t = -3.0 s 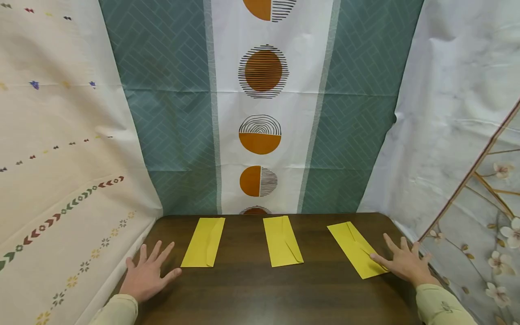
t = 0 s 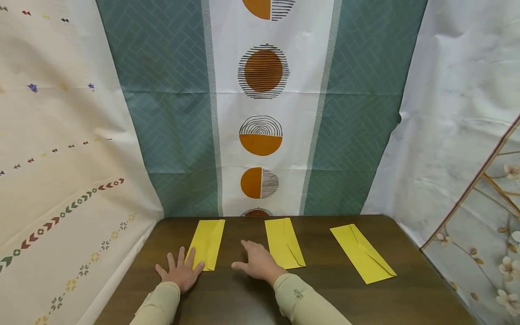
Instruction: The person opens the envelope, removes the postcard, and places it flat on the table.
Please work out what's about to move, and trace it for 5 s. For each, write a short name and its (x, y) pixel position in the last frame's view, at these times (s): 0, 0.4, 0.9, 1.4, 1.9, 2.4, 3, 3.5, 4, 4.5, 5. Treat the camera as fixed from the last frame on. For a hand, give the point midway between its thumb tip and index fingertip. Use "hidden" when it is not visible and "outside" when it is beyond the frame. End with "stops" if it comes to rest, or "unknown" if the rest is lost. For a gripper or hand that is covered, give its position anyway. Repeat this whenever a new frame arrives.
right hand: (235, 254) (221, 268) (215, 267) (212, 263) (213, 261) (214, 259) (216, 254) (220, 262) (221, 263) unknown

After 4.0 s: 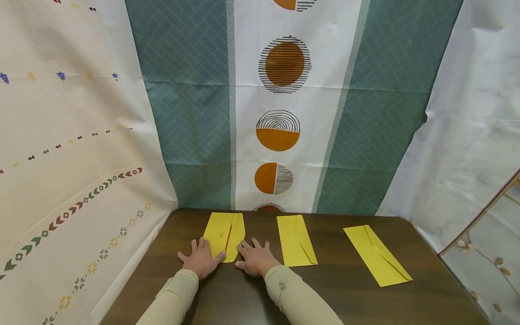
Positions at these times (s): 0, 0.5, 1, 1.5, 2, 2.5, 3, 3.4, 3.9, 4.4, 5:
orange postcard: (228, 239) (228, 239) (228, 239) (228, 239) (228, 239) (228, 239) (228, 236) (228, 236) (228, 236) (230, 238) (245, 240)
left hand: (212, 248) (216, 246) (215, 247) (213, 245) (213, 245) (214, 245) (214, 245) (214, 245) (215, 244) (218, 247) (223, 251)

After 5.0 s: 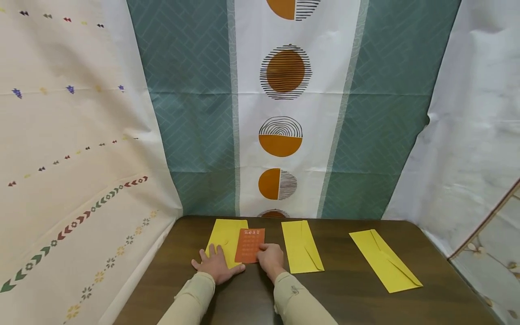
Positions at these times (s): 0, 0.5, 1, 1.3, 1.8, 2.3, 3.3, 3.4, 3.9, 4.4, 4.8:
orange postcard: (249, 246) (261, 245) (254, 248) stops
right hand: (256, 250) (267, 249) (258, 253) (256, 255) (260, 250) (318, 239) (304, 251) (303, 251) (303, 252) (314, 248) (318, 259)

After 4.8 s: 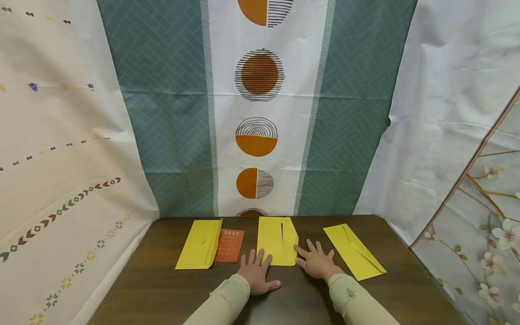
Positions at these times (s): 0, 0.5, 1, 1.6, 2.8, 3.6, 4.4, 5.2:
left hand: (273, 270) (276, 257) (274, 251) (272, 252) (272, 252) (272, 252) (273, 255) (270, 257)

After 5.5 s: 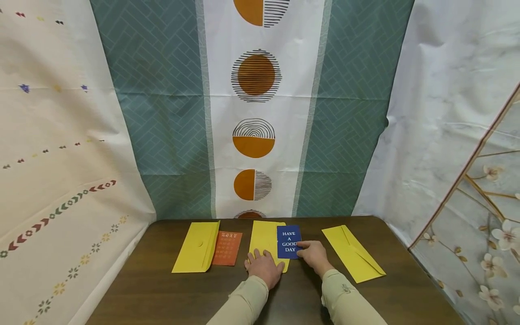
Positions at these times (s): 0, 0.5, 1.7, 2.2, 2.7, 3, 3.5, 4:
yellow envelope: (353, 254) (353, 254) (353, 254) (353, 254) (353, 254) (353, 253) (343, 250) (336, 250)
blue postcard with white lettering: (289, 242) (303, 241) (295, 247) stops
left hand: (271, 261) (274, 261) (274, 260) (275, 261) (286, 252) (306, 264) (335, 287) (345, 291)
right hand: (296, 249) (309, 249) (299, 254) (300, 253) (320, 244) (364, 244) (353, 255) (345, 256)

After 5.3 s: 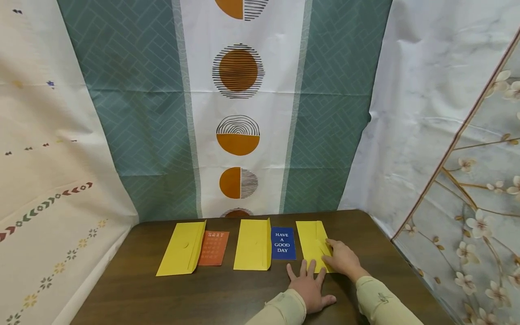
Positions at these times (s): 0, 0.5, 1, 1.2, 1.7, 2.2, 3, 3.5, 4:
right hand: (324, 250) (327, 245) (333, 244) (336, 249) (329, 247) (333, 239) (329, 245) stops

